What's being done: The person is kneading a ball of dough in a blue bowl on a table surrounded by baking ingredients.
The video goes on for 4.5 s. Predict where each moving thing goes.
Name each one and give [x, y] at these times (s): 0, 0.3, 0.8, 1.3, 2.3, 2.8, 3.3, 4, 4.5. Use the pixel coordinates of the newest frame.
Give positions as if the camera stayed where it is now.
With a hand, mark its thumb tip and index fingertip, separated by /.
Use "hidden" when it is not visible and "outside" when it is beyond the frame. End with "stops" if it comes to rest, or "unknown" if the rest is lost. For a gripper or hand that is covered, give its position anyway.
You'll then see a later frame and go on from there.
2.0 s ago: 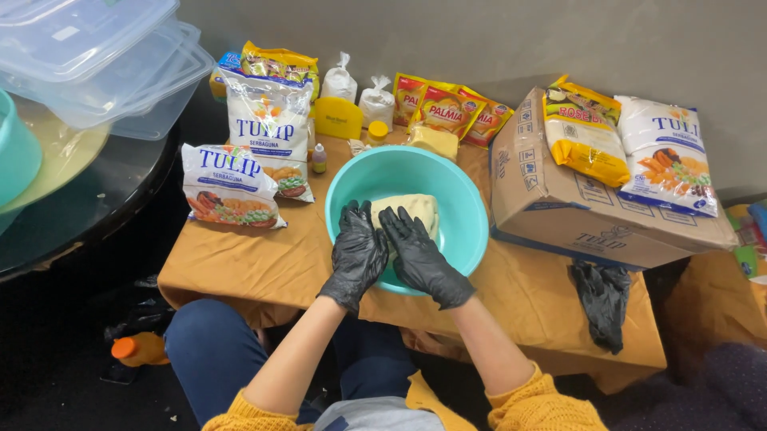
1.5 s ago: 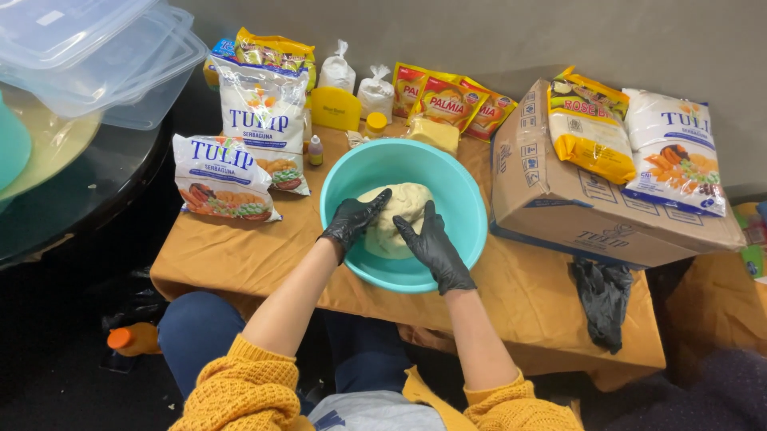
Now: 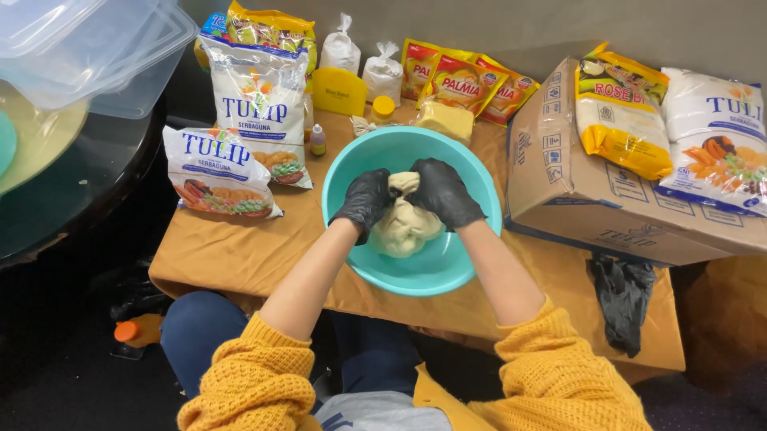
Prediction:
ball of pale dough: [404, 218] [392, 208] [388, 208] [387, 212] [405, 251] [414, 242] [416, 220] [415, 238] [400, 239]
left hand: [398, 200]/[392, 185] [388, 190]/[378, 185] [394, 250]/[383, 216] [397, 247]/[380, 228] [419, 300]/[396, 283] [389, 236]/[395, 213] [415, 184]/[399, 196] [406, 271]/[404, 192] [393, 263]/[392, 185]
right hand: [409, 206]/[408, 177] [386, 180]/[397, 156] [378, 190]/[390, 168] [416, 233]/[395, 212] [411, 263]/[391, 234] [396, 272]/[435, 202] [408, 241]/[459, 182] [421, 263]/[416, 186] [410, 260]/[391, 187]

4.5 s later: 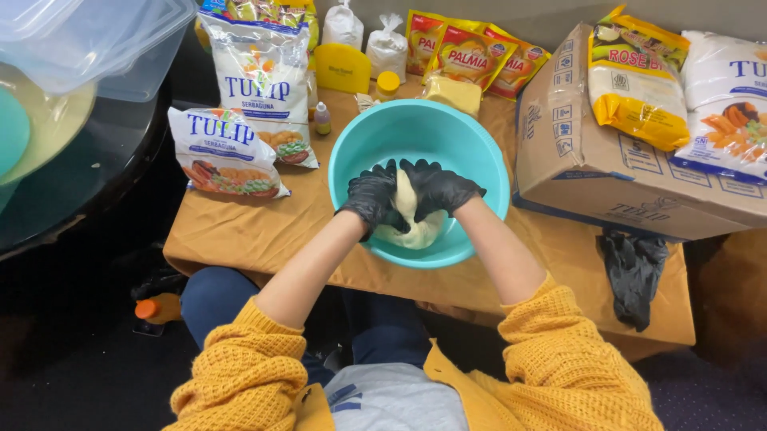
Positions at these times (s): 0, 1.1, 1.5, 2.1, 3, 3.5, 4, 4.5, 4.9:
ball of pale dough: [407, 212] [408, 210] [410, 170] [406, 197] [399, 183] [406, 195] [408, 191] [414, 194] [416, 196]
left hand: [401, 236]/[399, 158] [348, 206]/[363, 155] [355, 181]/[353, 146] [408, 224]/[391, 159] [387, 168]/[377, 156] [403, 175]/[398, 150] [413, 193]/[405, 157] [406, 168]/[408, 159] [399, 167]/[400, 157]
right hand: [417, 233]/[398, 160] [404, 209]/[391, 176] [418, 174]/[439, 152] [411, 232]/[408, 150] [392, 165]/[401, 150] [420, 179]/[412, 164] [416, 201]/[420, 152] [434, 173]/[435, 169] [437, 168]/[438, 167]

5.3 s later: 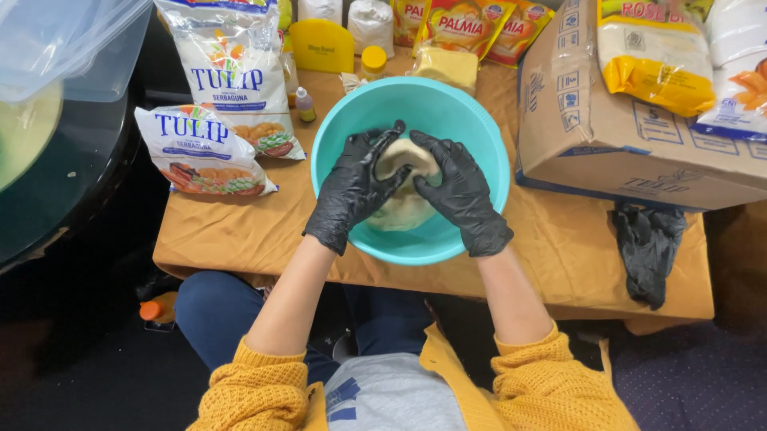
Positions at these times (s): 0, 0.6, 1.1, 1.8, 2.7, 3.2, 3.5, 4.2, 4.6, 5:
ball of pale dough: [404, 183] [406, 187] [415, 186] [390, 190] [401, 186] [410, 165] [406, 170] [399, 188] [393, 186] [389, 200]
left hand: [410, 169]/[401, 122] [406, 180]/[403, 148] [405, 178]/[400, 147] [405, 169]/[374, 146] [398, 181]/[372, 145] [396, 153]/[400, 133] [414, 198]/[398, 137] [401, 231]/[373, 148] [398, 225]/[373, 166] [414, 278]/[388, 254]
right hand: [414, 179]/[416, 135] [419, 179]/[418, 161] [457, 145]/[451, 139] [388, 205]/[402, 126] [407, 195]/[441, 151] [428, 186]/[433, 142] [420, 164]/[420, 159] [425, 224]/[391, 137] [408, 231]/[387, 136] [341, 174]/[375, 173]

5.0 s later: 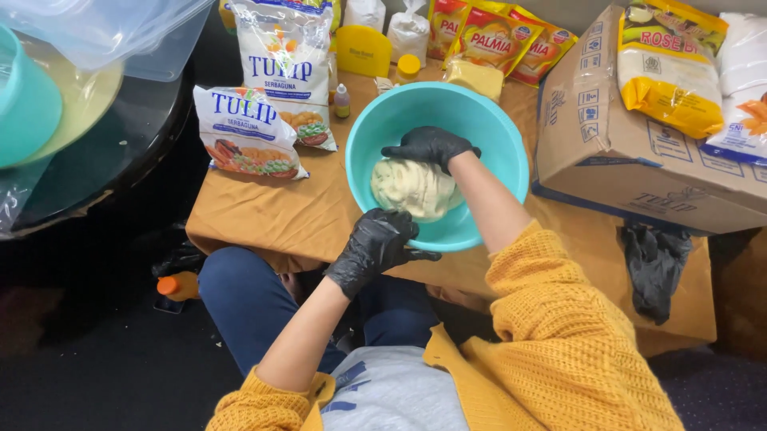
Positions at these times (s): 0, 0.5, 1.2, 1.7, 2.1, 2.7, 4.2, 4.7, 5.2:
ball of pale dough: [415, 186] [431, 197] [429, 191] [426, 176] [435, 166] [435, 180] [421, 189] [410, 185] [428, 173]
turquoise plastic mixing bowl: [436, 166] [435, 164] [439, 157] [439, 157] [439, 157] [439, 157] [422, 153] [429, 158] [429, 165]
left hand: [433, 259]/[409, 236] [429, 254]/[406, 234] [397, 179]/[404, 153] [397, 128]/[396, 148] [437, 125]/[424, 134] [465, 214]/[473, 179] [430, 240]/[403, 222] [430, 242]/[404, 222] [441, 236]/[412, 219]
right hand: [375, 154]/[403, 161] [441, 218]/[440, 178] [435, 209]/[475, 144] [435, 201]/[460, 154] [426, 197]/[454, 160] [472, 174]/[463, 141] [434, 211]/[423, 167] [401, 197]/[369, 166] [425, 165]/[437, 130]

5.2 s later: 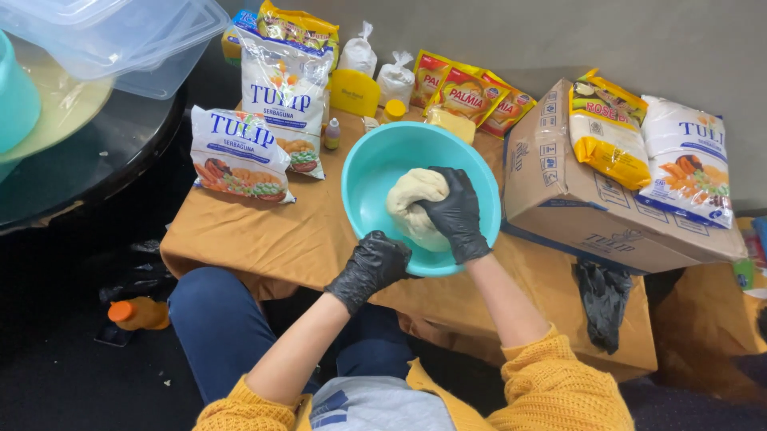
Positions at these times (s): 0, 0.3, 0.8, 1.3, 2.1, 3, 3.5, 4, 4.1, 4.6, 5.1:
ball of pale dough: [419, 206] [434, 173] [426, 216] [404, 216] [418, 191] [401, 196] [421, 222] [411, 229] [411, 230] [420, 185] [410, 208]
left hand: [429, 265]/[401, 248] [422, 271]/[400, 252] [413, 282]/[400, 261] [413, 265]/[395, 253] [420, 263]/[404, 246] [416, 267]/[397, 261] [414, 264]/[401, 250] [411, 259]/[397, 253] [412, 261]/[395, 253] [419, 256]/[399, 257] [419, 267]/[401, 254]
right hand: [417, 198]/[429, 168] [432, 168]/[457, 152] [420, 221]/[445, 173] [367, 229]/[385, 190] [417, 204]/[428, 184] [365, 204]/[378, 165] [416, 232]/[413, 215] [383, 236]/[382, 178] [389, 232]/[389, 188] [423, 191]/[431, 156] [420, 214]/[425, 175]

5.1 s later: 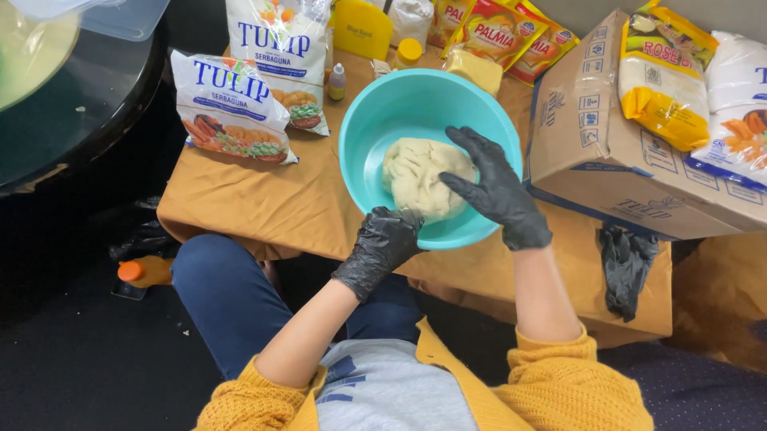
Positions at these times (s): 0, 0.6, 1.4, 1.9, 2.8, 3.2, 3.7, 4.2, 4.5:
ball of pale dough: [425, 178] [415, 173] [434, 173] [429, 154] [414, 185] [411, 172] [432, 188] [419, 184] [429, 133]
turquoise plastic mixing bowl: [430, 159] [434, 157] [446, 165] [446, 165] [441, 163] stops
left hand: [432, 241]/[414, 225] [436, 237]/[419, 217] [434, 128]/[406, 151] [439, 156]/[421, 110] [458, 259]/[429, 242] [435, 254]/[424, 242] [430, 251]/[421, 239] [434, 248]/[421, 245] [440, 239]/[422, 242]
right hand: [437, 187]/[444, 140] [420, 162]/[434, 126] [462, 153]/[474, 155] [432, 178]/[449, 164] [412, 173]/[413, 149] [373, 144]/[385, 145] [429, 217]/[423, 167] [407, 195]/[419, 156] [435, 141]/[467, 92]

